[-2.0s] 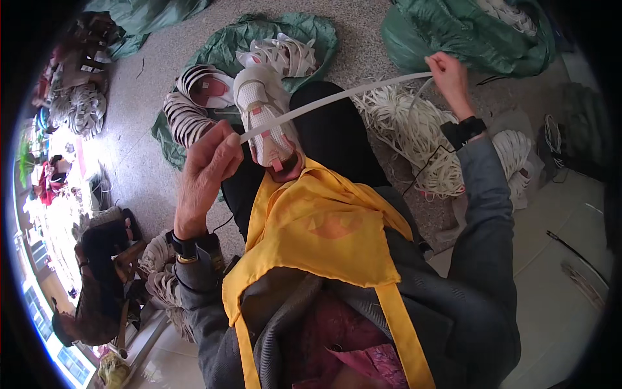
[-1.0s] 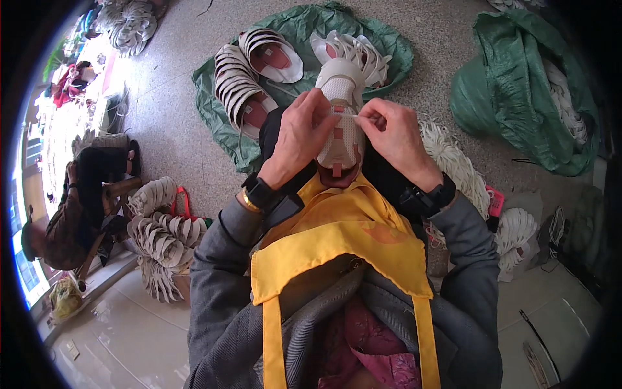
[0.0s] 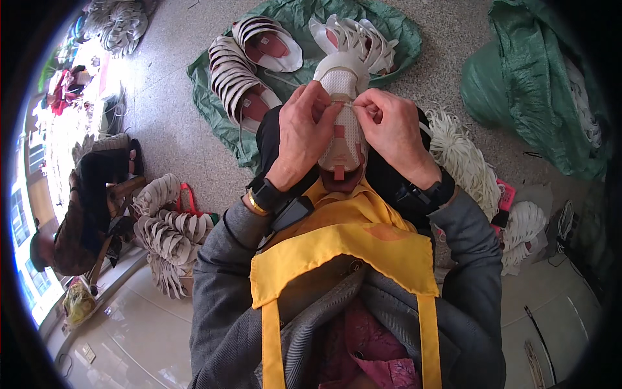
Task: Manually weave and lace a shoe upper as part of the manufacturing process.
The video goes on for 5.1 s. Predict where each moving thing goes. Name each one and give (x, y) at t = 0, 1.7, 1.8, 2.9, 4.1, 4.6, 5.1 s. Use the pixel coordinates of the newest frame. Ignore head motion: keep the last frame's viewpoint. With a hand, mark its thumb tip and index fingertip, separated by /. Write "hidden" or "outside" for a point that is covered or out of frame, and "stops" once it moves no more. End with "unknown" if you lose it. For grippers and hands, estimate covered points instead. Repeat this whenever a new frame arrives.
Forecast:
left hand: (339, 105)/(325, 103) (330, 107)/(323, 101) (329, 107)/(323, 101) (263, 125)/(259, 124) (272, 120)/(268, 115) (212, 128)/(208, 121) (203, 136)/(202, 133)
right hand: (360, 106)/(362, 105) (349, 105)/(353, 100) (348, 105)/(352, 100) (416, 108)/(417, 101) (481, 116)/(478, 107) (493, 129)/(488, 120) (484, 138)/(481, 133)

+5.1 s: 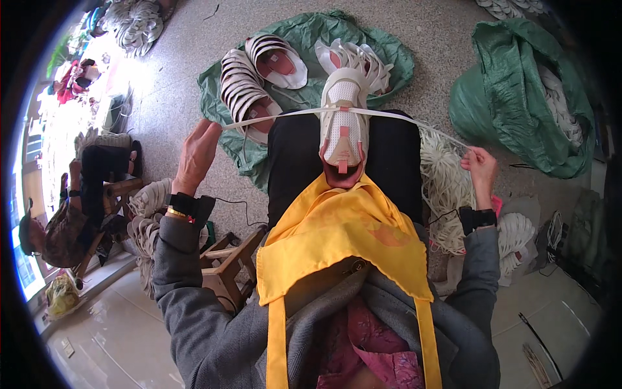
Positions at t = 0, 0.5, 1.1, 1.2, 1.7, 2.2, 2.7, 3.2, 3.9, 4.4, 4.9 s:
left hand: (218, 132)/(217, 128) (189, 127)/(189, 123) (198, 147)/(193, 143) (194, 145)/(190, 143) (132, 137)/(128, 131) (122, 145)/(119, 148) (119, 151)/(117, 154) (103, 152)/(101, 155) (283, 150)/(279, 154) (319, 120)/(314, 116) (321, 113)/(317, 111)
right hand: (470, 150)/(468, 146) (473, 159)/(469, 154) (510, 129)/(507, 120) (513, 125)/(510, 116) (506, 153)/(504, 148) (541, 171)/(540, 165) (552, 193)/(552, 189) (550, 185)/(548, 189) (396, 138)/(391, 133) (369, 107)/(364, 93) (367, 107)/(363, 96)

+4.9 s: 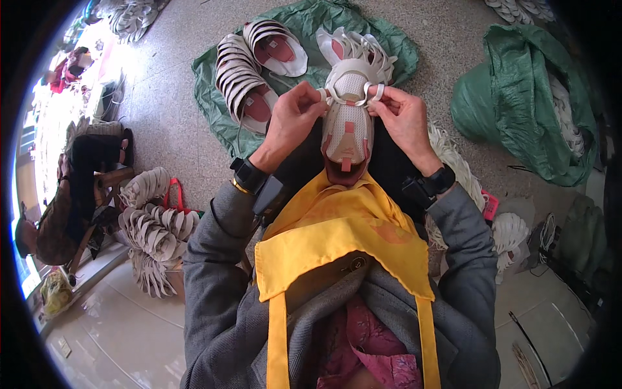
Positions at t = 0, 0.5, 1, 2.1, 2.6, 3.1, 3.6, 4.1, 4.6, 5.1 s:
white flat shoelace: (350, 103) (350, 103) (350, 104) (351, 103) (350, 103) (350, 104) (353, 105) (349, 100) (349, 99) (338, 99)
left hand: (324, 105)/(319, 103) (327, 99)/(321, 99) (334, 94)/(330, 96) (335, 98)/(325, 93) (335, 103)/(327, 98) (335, 114)/(332, 99) (337, 113)/(334, 99) (331, 118)/(332, 102) (333, 110)/(332, 99) (332, 116)/(331, 102)
right hand: (372, 100)/(369, 89) (367, 101)/(366, 92) (367, 102)/(367, 93) (366, 101)/(372, 95) (364, 108)/(371, 99) (368, 112)/(369, 100) (373, 108)/(375, 103) (369, 105)/(365, 99) (367, 108)/(362, 100) (344, 102)/(350, 100)

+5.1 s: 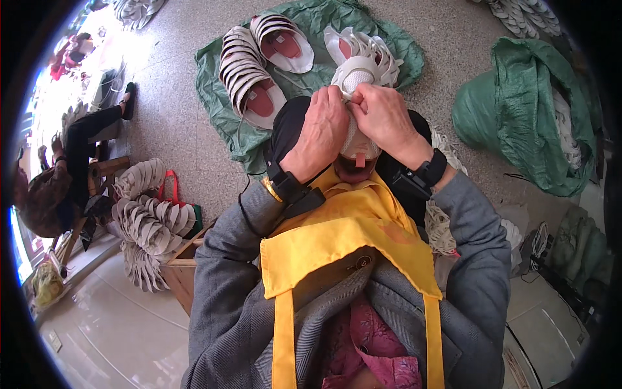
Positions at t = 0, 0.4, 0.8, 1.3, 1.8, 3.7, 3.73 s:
white flat shoelace: (348, 98) (349, 98) (350, 97) (352, 97) (366, 112) (372, 99) (372, 99)
left hand: (340, 114)/(341, 101) (341, 113)/(344, 98) (340, 107)/(344, 97) (341, 103)/(343, 96) (350, 113)/(358, 103) (371, 107)/(366, 109) (371, 107)/(365, 109)
right hand: (354, 101)/(360, 100) (354, 104)/(361, 102) (350, 104)/(362, 102) (360, 100)/(364, 100) (377, 124)/(387, 127) (376, 100)/(374, 95) (374, 101)/(374, 95)

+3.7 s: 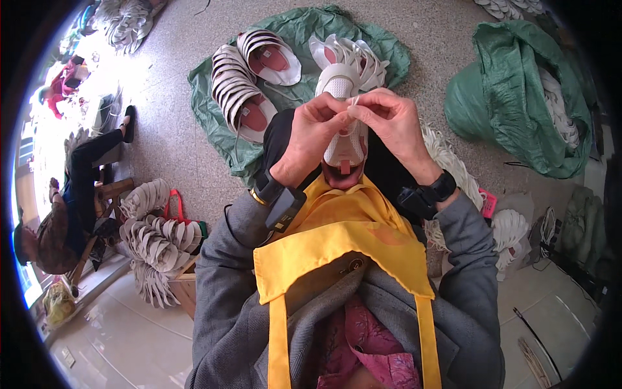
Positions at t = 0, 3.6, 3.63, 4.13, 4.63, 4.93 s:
white flat shoelace: (352, 104) (341, 110) stops
left hand: (352, 113)/(347, 115) (214, 165)/(206, 166) (222, 159)/(216, 160) (327, 104)/(322, 101) (317, 105)/(313, 101) (328, 109)/(321, 100)
right hand: (353, 107)/(354, 100) (411, 129)/(410, 117) (404, 124)/(403, 111) (360, 104)/(361, 98) stops

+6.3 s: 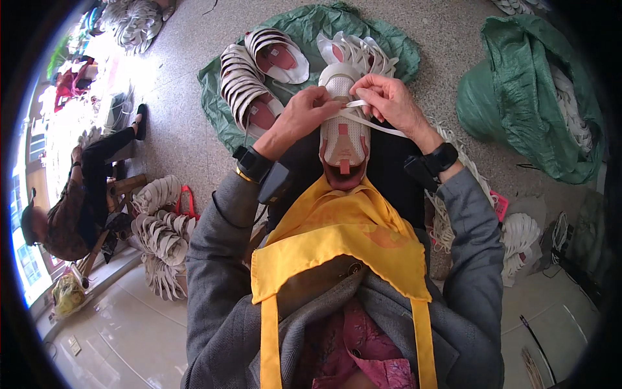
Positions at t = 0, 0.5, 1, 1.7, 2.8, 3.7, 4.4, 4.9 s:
left hand: (336, 104)/(327, 109) (332, 102)/(328, 110) (332, 96)/(324, 111) (324, 107)/(323, 102) (303, 133)/(295, 134) (324, 134)/(313, 134) (334, 128)/(322, 127) (320, 131)/(317, 125)
right hand: (357, 89)/(352, 91) (354, 88)/(352, 91) (355, 91)/(356, 90) (375, 127)/(378, 124) (363, 104)/(366, 100) (358, 102)/(361, 98) (367, 107)/(370, 103) (373, 126)/(376, 124)

